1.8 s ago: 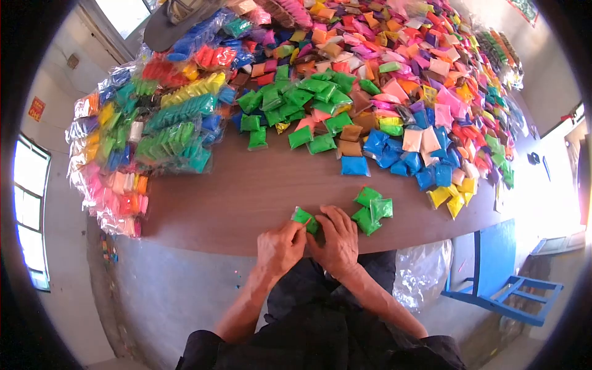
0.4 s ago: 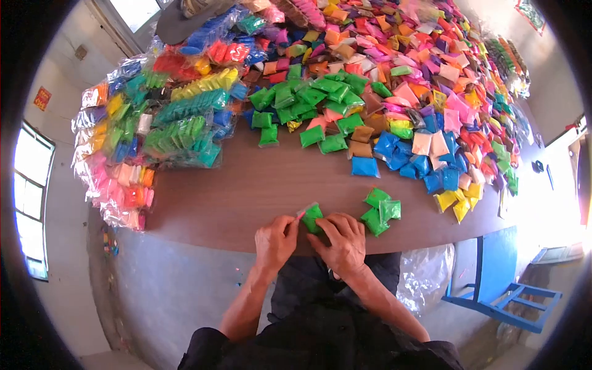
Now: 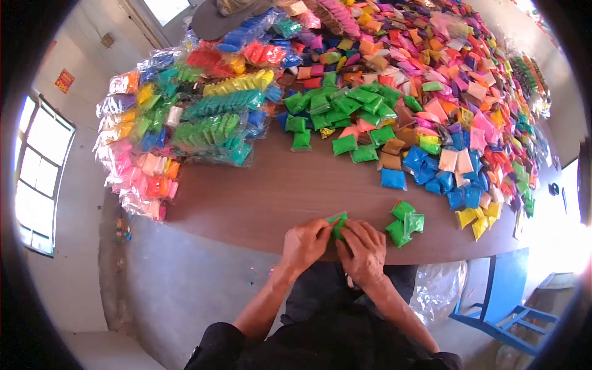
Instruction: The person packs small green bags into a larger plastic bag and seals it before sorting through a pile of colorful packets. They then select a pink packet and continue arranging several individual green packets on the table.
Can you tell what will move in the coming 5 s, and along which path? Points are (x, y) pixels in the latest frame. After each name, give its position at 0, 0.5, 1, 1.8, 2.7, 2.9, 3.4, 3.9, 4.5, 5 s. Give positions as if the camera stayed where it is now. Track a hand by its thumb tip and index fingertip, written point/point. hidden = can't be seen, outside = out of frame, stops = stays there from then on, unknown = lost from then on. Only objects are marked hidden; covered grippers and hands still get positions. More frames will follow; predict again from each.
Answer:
small pink tool: (332, 225) (340, 213) (331, 205) (328, 225) (312, 232) (326, 239) (302, 222) stops
green packet: (339, 225) (341, 225) (340, 226) (338, 233) (336, 235) (336, 236) (340, 244) (412, 257) (440, 227) (444, 233)
left hand: (328, 227)/(326, 226) (331, 215)/(328, 214) (325, 208)/(322, 208) (323, 228)/(319, 227) (309, 238)/(305, 240) (321, 243)/(318, 244) (299, 229)/(297, 231) stops
right hand: (338, 242)/(344, 230) (341, 242)/(346, 229) (341, 242)/(345, 229) (342, 241)/(343, 229) (340, 242)/(345, 233) (340, 242)/(346, 233) (340, 260)/(346, 242) (411, 271)/(419, 258) (428, 251)/(439, 231) (406, 249)/(420, 225)

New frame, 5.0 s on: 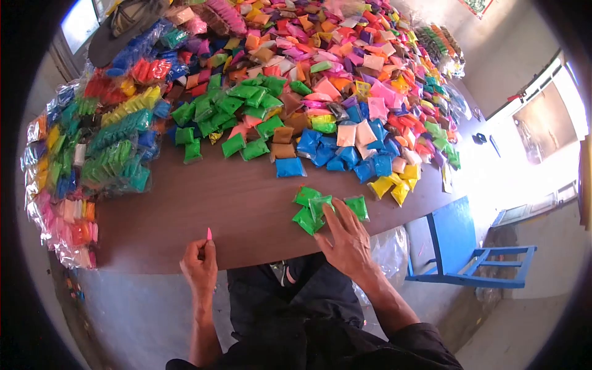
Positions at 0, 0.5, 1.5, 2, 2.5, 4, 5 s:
small pink tool: (209, 235) (208, 234) (210, 235) (209, 234) (210, 235) (315, 208) (294, 220)
green packet: (320, 206) (278, 198) (311, 223) (309, 219) (309, 222) (316, 219) (314, 220)
left hand: (209, 241)/(207, 243) (209, 242)/(206, 243) (209, 241)/(207, 244) (209, 242)/(207, 244) (210, 243)/(208, 244) (310, 209)/(302, 213) (292, 226)/(287, 229)
right hand: (320, 235)/(327, 208) (280, 214)/(284, 193) (324, 226)/(330, 206) (306, 253)/(317, 223) (305, 249)/(319, 215) (316, 241)/(316, 225) (316, 241)/(316, 225)

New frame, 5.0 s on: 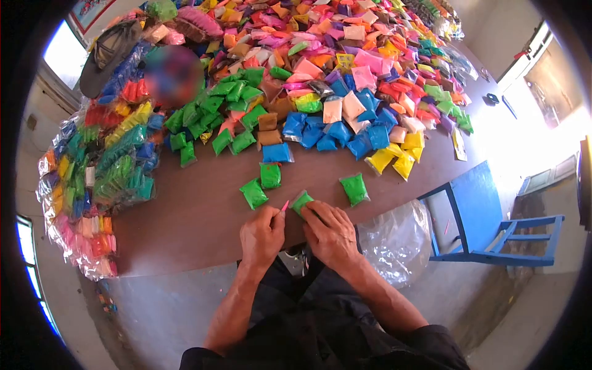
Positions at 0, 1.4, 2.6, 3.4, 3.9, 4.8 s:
small pink tool: (285, 206) (303, 200) (299, 206) (299, 216) (298, 222) (285, 211)
green packet: (303, 204) (313, 213) (310, 214) (313, 212) (311, 213) (309, 216)
left hand: (282, 213)/(278, 217) (299, 208)/(295, 210) (296, 212)/(291, 216) (299, 220)/(294, 224) (295, 231)/(291, 234) (284, 219)/(280, 225)
right hand: (309, 227)/(305, 209) (325, 212)/(326, 207) (316, 221)/(313, 208) (317, 220)/(317, 206) (321, 222)/(317, 207) (313, 227)/(318, 214)

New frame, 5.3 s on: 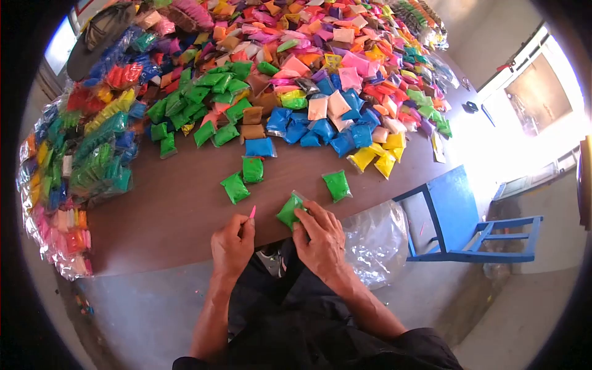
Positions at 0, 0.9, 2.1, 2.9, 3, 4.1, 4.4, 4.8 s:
small pink tool: (253, 213) (248, 211) (219, 206) stops
green packet: (291, 211) (330, 186) stops
green packet: (235, 188) (235, 188) (235, 188) (254, 219) (254, 219) (254, 213) stops
left hand: (250, 220)/(247, 224) (246, 218)/(242, 222) (218, 215)/(219, 218) (217, 216)/(219, 218) (220, 217)/(221, 220) stops
right hand: (296, 227)/(299, 210) (338, 205)/(331, 188) (237, 202)/(245, 184) (255, 248)/(256, 215) (256, 248)/(258, 214) (247, 252)/(246, 218) stops

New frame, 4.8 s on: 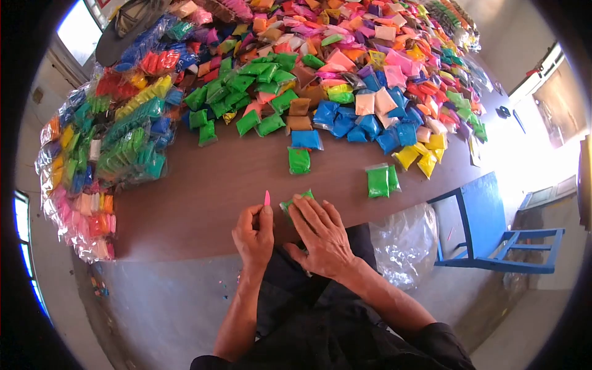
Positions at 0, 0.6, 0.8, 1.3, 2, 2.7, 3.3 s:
small pink tool: (267, 198) (277, 203) (276, 202) (272, 199) (295, 215) (301, 196) (291, 207)
green packet: (298, 204) (296, 207) (296, 208) (297, 208) (305, 212) (312, 209) (311, 215)
left hand: (266, 207)/(265, 210) (273, 211)/(271, 214) (280, 216)/(277, 219) (270, 206)/(266, 212) (289, 222)/(287, 221) (297, 202)/(291, 206) (288, 214)/(284, 218)
right hand: (291, 247)/(294, 207) (297, 239)/(301, 207) (297, 237)/(299, 207) (301, 234)/(300, 211) (314, 209)/(318, 201) (310, 215)/(316, 201) (322, 206)/(325, 203)

